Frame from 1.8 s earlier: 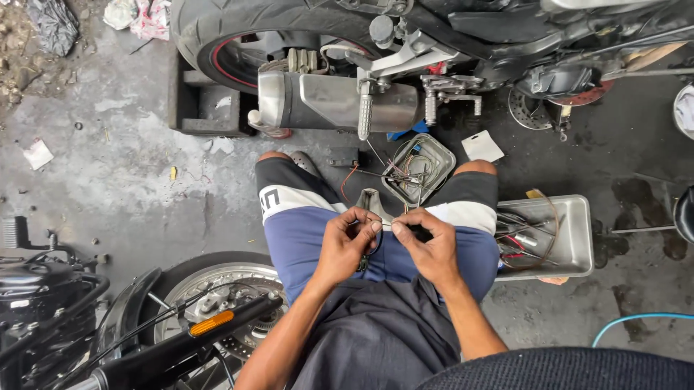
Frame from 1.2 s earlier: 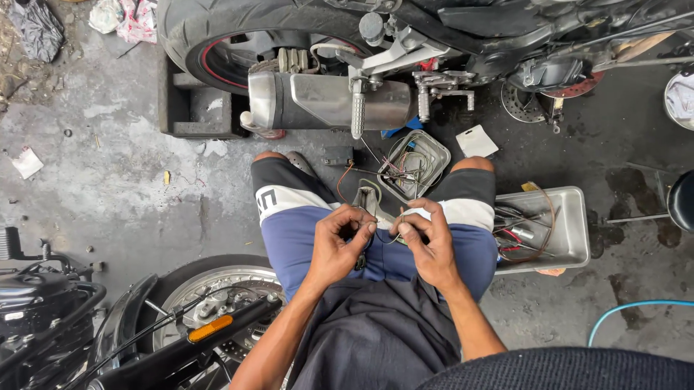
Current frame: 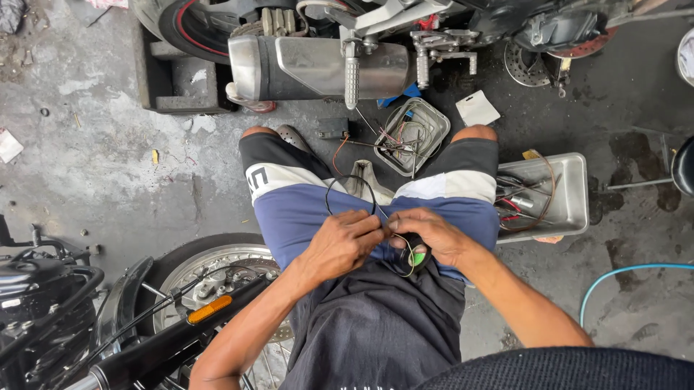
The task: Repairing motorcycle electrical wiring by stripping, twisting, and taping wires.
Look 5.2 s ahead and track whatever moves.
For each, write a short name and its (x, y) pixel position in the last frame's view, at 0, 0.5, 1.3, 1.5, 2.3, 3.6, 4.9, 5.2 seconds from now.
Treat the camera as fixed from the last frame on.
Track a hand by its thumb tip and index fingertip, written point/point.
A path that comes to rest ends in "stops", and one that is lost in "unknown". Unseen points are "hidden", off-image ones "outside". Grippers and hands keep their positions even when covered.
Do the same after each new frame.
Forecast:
black electrical tape roll with green core: (412, 256) (412, 256) (411, 257) (414, 238) (410, 272) hidden (391, 218) (390, 223)
black wire with connector: (349, 180) (347, 183) (347, 184) (347, 187) (348, 178) (340, 185) (333, 195) (332, 193)
thin yellow-green wire: (406, 247) (382, 217) (404, 262) (379, 215) (401, 277) (383, 217) (401, 199) (400, 192)
left hand: (380, 231)/(378, 238) (380, 226)/(382, 229) (381, 237)/(378, 242) (381, 233)/(377, 234) (376, 245)/(378, 248) (384, 236)/(384, 232) (370, 214)/(373, 209) (377, 220)/(376, 211)
right hand: (392, 223)/(388, 231) (388, 227)/(384, 225) (390, 234)/(387, 241) (387, 234)/(385, 231) (384, 248)/(386, 255) (393, 235)/(389, 241) (391, 230)/(431, 195) (387, 233)/(427, 200)

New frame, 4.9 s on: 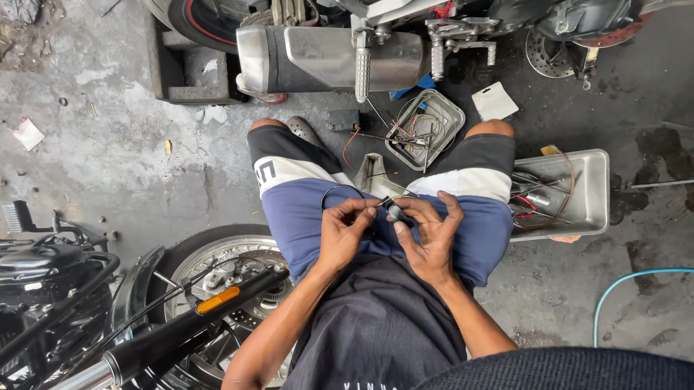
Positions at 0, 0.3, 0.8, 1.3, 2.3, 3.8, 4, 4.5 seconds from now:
black electrical tape roll with green core: (397, 213) (397, 219) (389, 196) (380, 213) (396, 184) (387, 218) (383, 213) (386, 225)
black wire with connector: (338, 188) (338, 187) (338, 186) (335, 189) (332, 189) (330, 190) (325, 196) (327, 191)
thin yellow-green wire: (408, 194) (408, 187) (413, 195) (427, 203) (424, 186) (408, 182) (381, 157) (355, 216)
left hand: (376, 208)/(379, 203) (383, 215)/(382, 206) (386, 208)/(389, 209) (383, 221)/(371, 210) (388, 209)/(388, 210) (380, 217)/(380, 219) (375, 206)/(375, 208) (385, 213)/(383, 220)
right hand: (397, 225)/(440, 191) (393, 229)/(435, 196) (390, 219)/(399, 203) (406, 227)/(397, 182) (398, 208)/(402, 193) (400, 244)/(434, 159) (392, 230)/(439, 163) (397, 225)/(444, 155)

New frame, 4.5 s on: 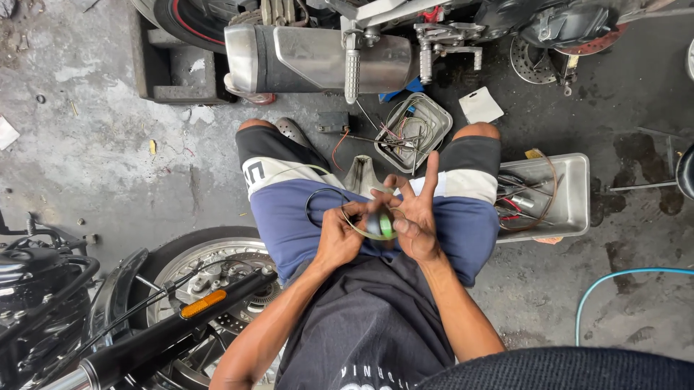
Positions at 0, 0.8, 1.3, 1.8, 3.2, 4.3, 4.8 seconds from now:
black electrical tape roll with green core: (378, 225) (374, 198) (374, 191) (385, 236) hidden (403, 185) (410, 231)
black wire with connector: (320, 192) (311, 215) (319, 217) (311, 199) (317, 203) (315, 207) (312, 201)
thin yellow-green wire: (347, 217) (324, 269) (332, 276) (304, 280) (312, 287) (313, 254) (311, 250)
left hand: (377, 214)/(375, 221) (370, 192)/(368, 190) (373, 195)/(366, 184) (389, 264)/(397, 214) (380, 230)/(395, 226) (388, 209)/(387, 217) (393, 213)/(395, 215)
right hand: (390, 226)/(436, 156) (388, 211)/(388, 207) (394, 214)/(391, 214) (398, 215)/(395, 219) (398, 207)/(394, 213) (399, 205)/(402, 194) (409, 230)/(420, 189)

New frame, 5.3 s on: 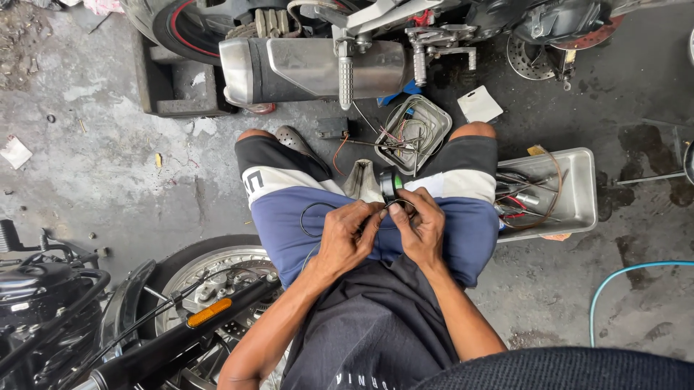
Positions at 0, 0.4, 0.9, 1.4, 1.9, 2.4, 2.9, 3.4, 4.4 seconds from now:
black electrical tape roll with green core: (390, 184) (399, 232) (382, 212) (396, 209) (374, 200) (368, 192) (374, 239) (395, 227) (375, 189)
black wire with connector: (311, 207) (309, 209) (309, 208) (307, 212) (323, 222) (316, 229) (307, 217) (309, 222) (313, 232)
thin yellow-green wire: (309, 256) (304, 247) (301, 241) (299, 236) (318, 222) (318, 225) (309, 282) (314, 287) (313, 235)
left hand: (383, 210)/(386, 207) (384, 213)/(385, 219) (377, 213)/(380, 221) (372, 200)/(377, 204) (383, 197)/(382, 182) (373, 191)/(372, 187) (377, 256)/(387, 216) (382, 221)/(392, 200) (386, 199)/(375, 172)
right hand: (393, 205)/(395, 193) (416, 229)/(422, 175) (405, 233)/(434, 158) (393, 216)/(402, 190) (389, 223)/(399, 207) (384, 218)/(381, 215) (393, 219)/(392, 226) (394, 211)/(390, 217) (393, 212)/(392, 222)

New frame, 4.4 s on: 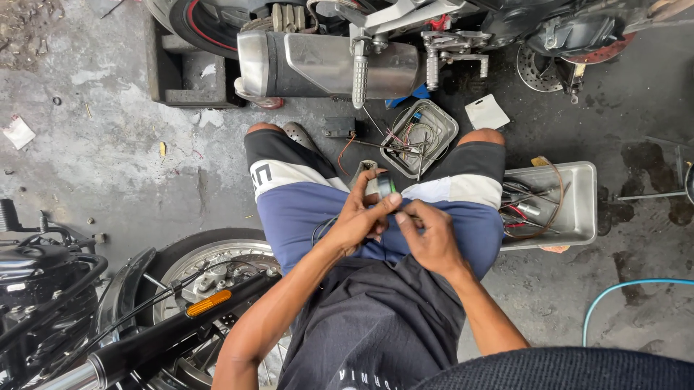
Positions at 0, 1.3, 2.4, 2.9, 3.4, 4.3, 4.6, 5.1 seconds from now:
black electrical tape roll with green core: (385, 187) (390, 202) hidden (374, 241) (414, 171) (420, 193) (425, 198) (498, 205)
black wire with connector: (321, 227) (320, 218) (312, 219) (344, 235) (310, 219) (314, 221) (315, 212) (200, 244)
thin yellow-green wire: (321, 230) (304, 239) (385, 164) (337, 256) (395, 234) (390, 243) (333, 231) (412, 296)
left hand: (396, 198)/(386, 171) (383, 210)/(389, 178) (372, 184)/(376, 189) (370, 185)/(366, 184) (380, 203)/(377, 202) (360, 179)/(364, 202) (274, 175)/(282, 213) (271, 208)/(286, 220)
right hand: (401, 212)/(400, 222) (399, 210)/(399, 224) (379, 191)/(377, 187) (384, 240)/(406, 227) (393, 203)/(394, 187) (407, 210)/(403, 207) (411, 217)/(411, 213) (476, 205)/(469, 208)

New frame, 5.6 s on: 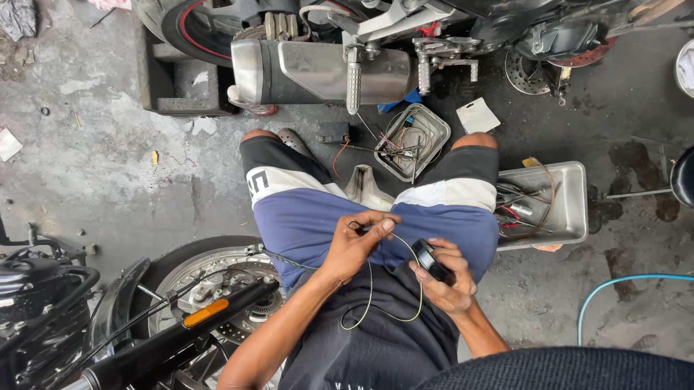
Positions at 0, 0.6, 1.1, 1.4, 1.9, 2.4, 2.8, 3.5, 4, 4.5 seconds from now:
black electrical tape roll with green core: (429, 260) (412, 249) (378, 241) (378, 241) (378, 241) (378, 241) (378, 241) (378, 241) (378, 241) hidden
black wire with connector: (293, 261) (285, 249) (284, 246) (289, 245) (292, 248) stops
thin yellow-green wire: (403, 317) (399, 307) (399, 303) (412, 293) (394, 324) (386, 310) (380, 309) (380, 311) stops
left hand: (398, 225)/(402, 213) (383, 230)/(384, 213) (385, 231)/(384, 210) (397, 233)/(390, 203) (396, 237)/(397, 233) (386, 226)/(386, 228) (389, 235)/(388, 234) (384, 224)/(390, 214) (389, 228)/(390, 219) (392, 238)/(397, 235)
right hand: (414, 263)/(414, 273) (410, 273)/(396, 262) (417, 212)/(407, 207) (415, 216)/(408, 208) (390, 218)/(386, 215) (383, 237)/(391, 224) (402, 221)/(398, 225) (412, 219)/(404, 210) (402, 228)/(394, 223) (401, 232)/(396, 236)

